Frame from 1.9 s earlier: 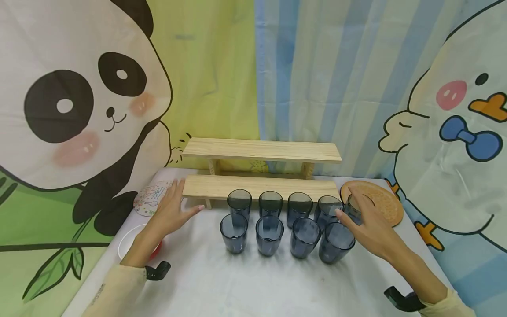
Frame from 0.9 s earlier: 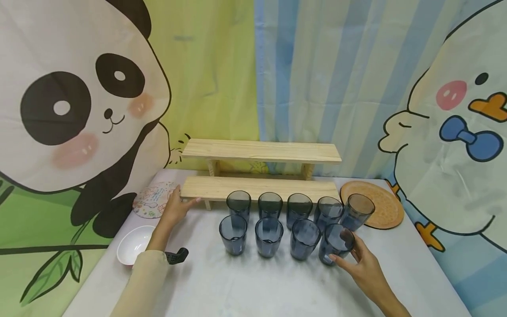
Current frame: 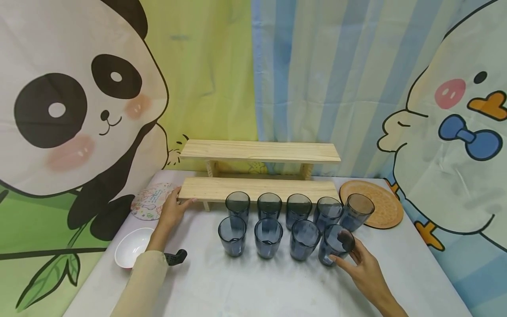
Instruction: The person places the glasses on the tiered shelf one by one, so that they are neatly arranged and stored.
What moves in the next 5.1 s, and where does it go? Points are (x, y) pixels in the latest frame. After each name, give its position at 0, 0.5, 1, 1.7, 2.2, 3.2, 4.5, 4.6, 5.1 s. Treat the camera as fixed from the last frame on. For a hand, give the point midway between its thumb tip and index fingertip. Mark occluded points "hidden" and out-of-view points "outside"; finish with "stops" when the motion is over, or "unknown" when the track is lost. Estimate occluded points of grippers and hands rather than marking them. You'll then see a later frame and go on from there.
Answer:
blue-gray translucent glass: (336, 245) (350, 223) (351, 162) (334, 134) stops
blue-gray translucent glass: (303, 240) (303, 240) (303, 240) (303, 240) (303, 240) (303, 240) (305, 241) (304, 241) (311, 221)
right hand: (335, 242) (350, 220) (351, 161) (333, 133) (328, 135) (347, 150) (302, 241) (302, 240) (308, 220)

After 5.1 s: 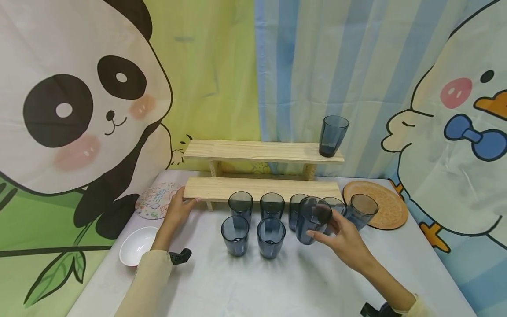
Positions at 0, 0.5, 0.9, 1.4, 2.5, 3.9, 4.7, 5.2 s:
blue-gray translucent glass: (313, 221) (310, 160) (305, 141) (303, 135) stops
right hand: (310, 220) (307, 159) (303, 140) (300, 133) (304, 130) (278, 236) (266, 239) (267, 239)

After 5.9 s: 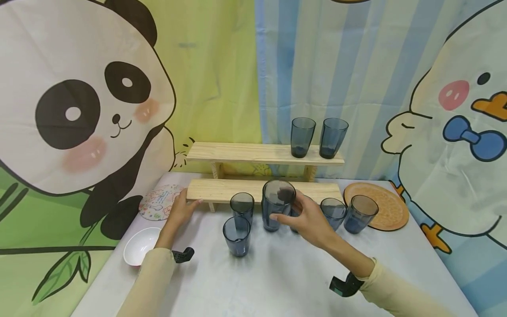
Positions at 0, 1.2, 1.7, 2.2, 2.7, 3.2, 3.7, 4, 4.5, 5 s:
blue-gray translucent glass: (277, 205) (271, 138) stops
right hand: (273, 204) (269, 132) (268, 132) (272, 136) (263, 164) (245, 222) (236, 238) (234, 238) (234, 239) (232, 231)

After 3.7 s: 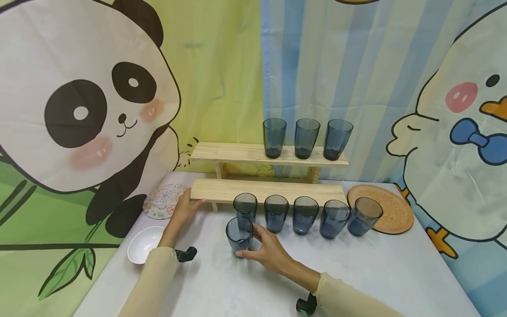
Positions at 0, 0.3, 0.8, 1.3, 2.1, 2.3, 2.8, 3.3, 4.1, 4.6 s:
blue-gray translucent glass: (239, 236) (240, 237) (239, 238) (238, 231) (239, 152) (240, 145) (244, 137) stops
right hand: (239, 238) (237, 238) (236, 239) (236, 231) (235, 157) (236, 147) (242, 132) (244, 132) (250, 157) (344, 165)

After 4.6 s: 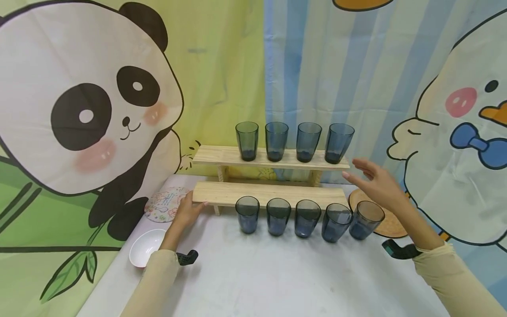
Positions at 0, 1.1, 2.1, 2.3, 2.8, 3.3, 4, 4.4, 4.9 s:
blue-gray translucent glass: (366, 220) (366, 220) (372, 195) (362, 182) (302, 174) (249, 167) (216, 141) stops
right hand: (346, 168) (365, 220) (369, 196) (359, 184) (298, 176) (245, 167) (214, 138) (213, 130) (214, 133)

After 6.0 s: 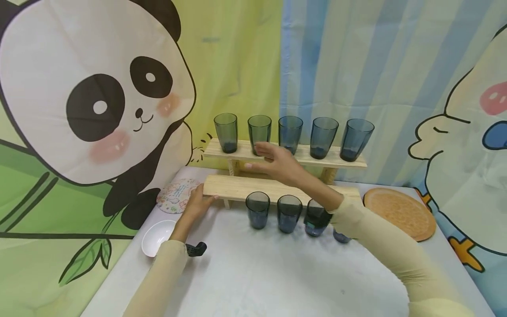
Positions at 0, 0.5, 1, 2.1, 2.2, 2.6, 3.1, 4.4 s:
blue-gray translucent glass: (342, 234) (342, 234) (350, 223) (362, 188) (361, 185) (357, 186) stops
right hand: (250, 153) (349, 180) (350, 222) (357, 187) (356, 186) (353, 188) (353, 189) (317, 213)

